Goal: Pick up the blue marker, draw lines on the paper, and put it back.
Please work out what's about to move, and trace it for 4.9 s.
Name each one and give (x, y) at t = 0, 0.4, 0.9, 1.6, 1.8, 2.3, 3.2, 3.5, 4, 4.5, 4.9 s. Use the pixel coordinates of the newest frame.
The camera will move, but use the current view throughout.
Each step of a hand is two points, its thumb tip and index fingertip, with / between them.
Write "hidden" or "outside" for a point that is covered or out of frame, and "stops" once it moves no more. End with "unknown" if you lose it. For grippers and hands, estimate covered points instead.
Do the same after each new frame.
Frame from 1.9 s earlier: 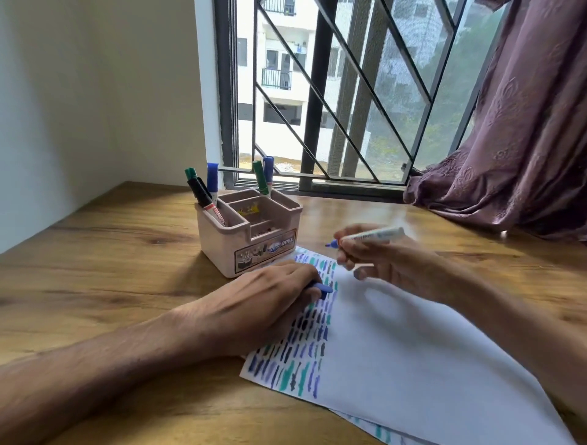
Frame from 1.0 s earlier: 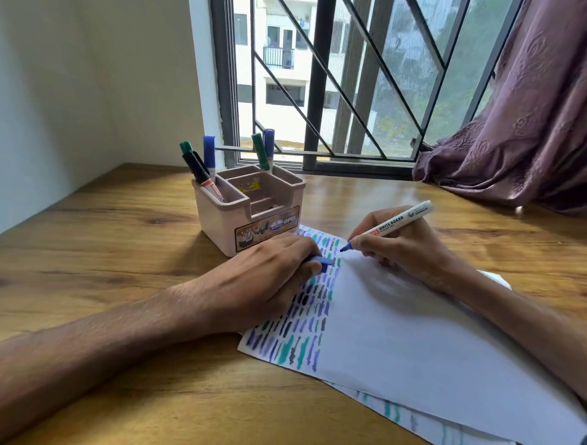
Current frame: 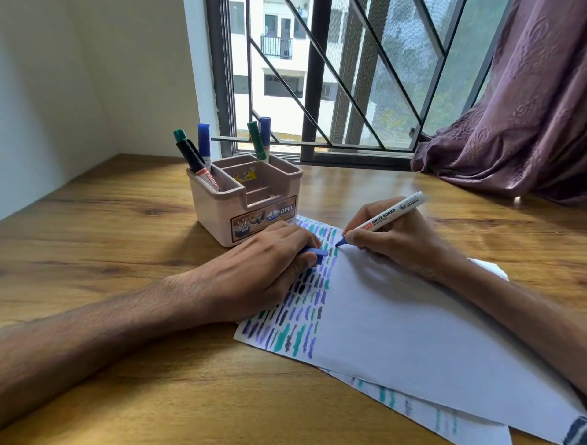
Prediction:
blue whiteboard marker with red band: (382, 217) (382, 217) (382, 215) (382, 215) (382, 215) (383, 214) (387, 207) (383, 204) (377, 211) (359, 212) (350, 213)
left hand: (316, 253)/(319, 254) (316, 253)/(320, 253) (316, 254)/(320, 253) (316, 255)/(319, 253) (316, 255)/(319, 253) (316, 256)/(321, 252) (312, 243)/(319, 239) (298, 226)/(312, 221) (298, 228)/(313, 221) (301, 217)/(316, 232) (294, 204)/(308, 213)
right hand: (350, 236)/(351, 239) (348, 234)/(352, 239) (349, 231)/(353, 236) (348, 233)/(353, 238) (348, 232)/(353, 236) (350, 231)/(354, 237) (350, 218)/(351, 215) (362, 204)/(346, 208) (355, 212)/(339, 215) (342, 223)/(335, 217) (337, 223)/(327, 207)

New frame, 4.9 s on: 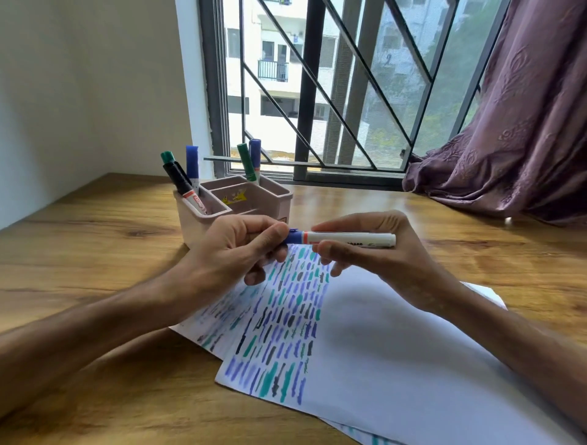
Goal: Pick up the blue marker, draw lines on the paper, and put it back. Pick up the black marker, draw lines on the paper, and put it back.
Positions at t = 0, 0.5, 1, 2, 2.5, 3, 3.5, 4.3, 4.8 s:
blue whiteboard marker with red band: (339, 239) (306, 237) (301, 241) (264, 166) (267, 168) stops
black whiteboard marker: (185, 188) (185, 188) (185, 188) (185, 188) (185, 188) (181, 183) (297, 155) (333, 264) (387, 242)
left hand: (282, 228)/(297, 237) (285, 224)/(289, 211) (292, 230)/(293, 210) (312, 291)/(314, 274) (314, 290)/(315, 272) (313, 290)/(311, 258) (314, 294)/(315, 275) (298, 272)/(314, 241) (299, 274)/(307, 256)
right hand: (326, 249)/(316, 232) (322, 254)/(311, 241) (314, 260)/(307, 254) (267, 181)/(267, 124) (222, 174)/(223, 164) (169, 188)/(191, 197) (285, 116)/(276, 136) (305, 263)/(300, 258) (373, 243)/(349, 212)

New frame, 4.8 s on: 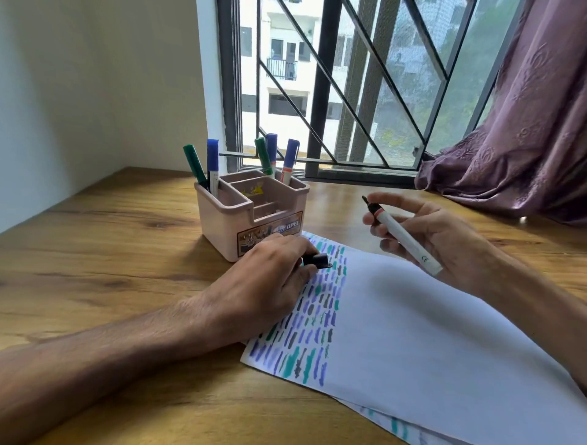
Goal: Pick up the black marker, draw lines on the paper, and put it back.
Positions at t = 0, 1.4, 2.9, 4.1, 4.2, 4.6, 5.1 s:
black whiteboard marker: (404, 237) (390, 225) (389, 225) (408, 212) (397, 216) (386, 236) (377, 240)
left hand: (316, 265)/(324, 249) (314, 268)/(322, 254) (314, 269)/(323, 255) (312, 267)/(321, 253) (310, 265)/(320, 249) (304, 253)/(315, 238) (306, 258)/(321, 241)
right hand: (390, 238)/(366, 207) (367, 244)/(364, 247) (367, 241)/(365, 244) (376, 217)/(374, 206) (372, 220)/(367, 207) (366, 236)/(356, 244) (357, 243)/(348, 244)

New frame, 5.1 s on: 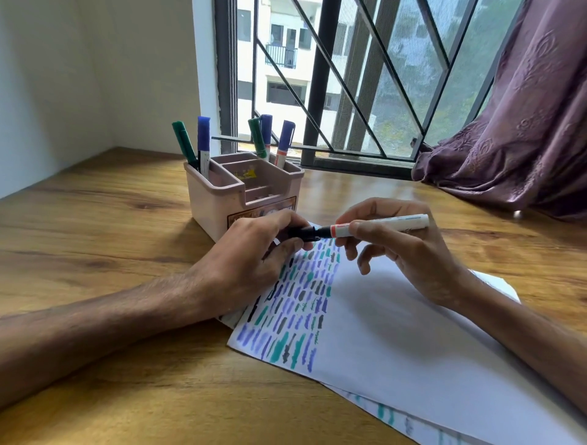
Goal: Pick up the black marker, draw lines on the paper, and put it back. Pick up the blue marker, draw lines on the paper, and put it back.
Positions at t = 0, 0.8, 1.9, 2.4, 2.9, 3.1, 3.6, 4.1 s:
black whiteboard marker: (371, 227) (360, 209) (277, 117) (278, 143) stops
left hand: (299, 244)/(314, 227) (307, 209)/(311, 202) (284, 61)/(270, 63) (291, 134)/(273, 107) (286, 119)/(266, 91) (275, 95)/(263, 84) (185, 100)/(174, 84) (211, 146)/(195, 124)
right hand: (352, 229)/(342, 230) (351, 212)/(339, 203) (325, 253)/(317, 237) stops

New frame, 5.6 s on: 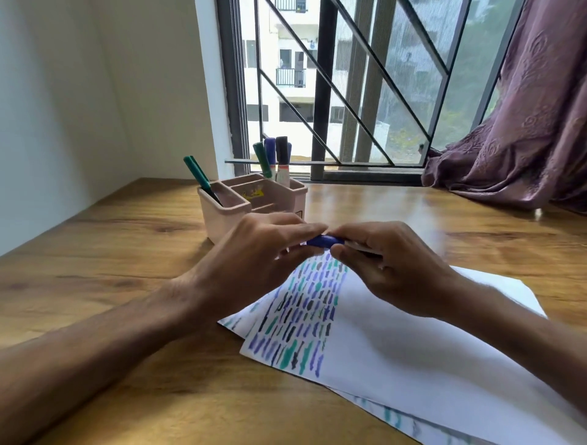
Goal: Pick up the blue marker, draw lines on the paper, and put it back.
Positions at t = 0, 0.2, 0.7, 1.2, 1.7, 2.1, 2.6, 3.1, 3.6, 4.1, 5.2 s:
blue marker with black-striped white barrel: (358, 248) (362, 257) (370, 246) (388, 229) (396, 325) (408, 324) (403, 330) (405, 324) (402, 324) (407, 320) (440, 274)
left hand: (319, 255)/(331, 228) (312, 267)/(329, 238) (317, 241)/(309, 248) (333, 309)/(319, 268) (332, 307)/(317, 272) (332, 306)/(321, 266) (332, 305)/(321, 265) (333, 305)/(322, 263) (332, 307)/(322, 263) (332, 308)/(321, 264) (334, 275)/(342, 260)
right hand: (334, 249)/(327, 248) (329, 258)/(323, 250) (365, 235)/(352, 234) (359, 221)/(346, 233) (340, 362)/(336, 355) (347, 363)/(344, 366) (337, 365)/(337, 368) (337, 360)/(340, 365) (335, 357)/(338, 361) (337, 346)/(343, 354) (405, 266)/(368, 269)

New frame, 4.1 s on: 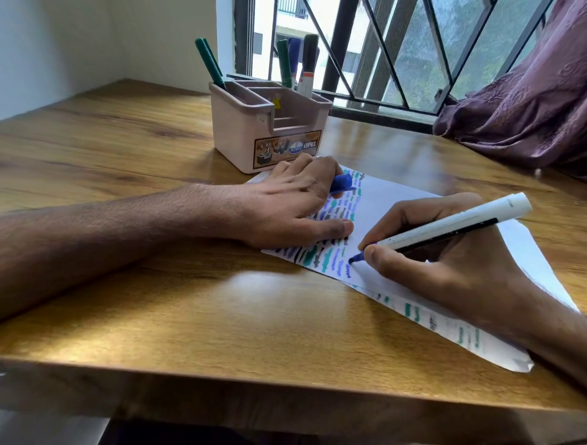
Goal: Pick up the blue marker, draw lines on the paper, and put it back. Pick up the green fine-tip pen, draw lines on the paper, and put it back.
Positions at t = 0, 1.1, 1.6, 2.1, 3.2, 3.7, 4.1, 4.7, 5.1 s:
blue marker with black-striped white barrel: (442, 229) (484, 188) (450, 184) (469, 168) (317, 59) (324, 73) stops
green fine-tip pen: (211, 64) (211, 64) (211, 64) (211, 64) (211, 64) (211, 64) (216, 67) (222, 72) (235, 7)
left hand: (352, 225)/(341, 185) (364, 189)/(369, 179) (368, 187)/(380, 168) (389, 147)/(379, 191) (340, 26)/(317, 29) (323, 42)/(302, 37) (254, 5)/outside (228, 35)/(213, 43) outside
right hand: (361, 253)/(370, 259) (446, 180)/(404, 182) (427, 178)/(414, 191) (429, 161)/(417, 172) (358, 226)/(359, 220) stops

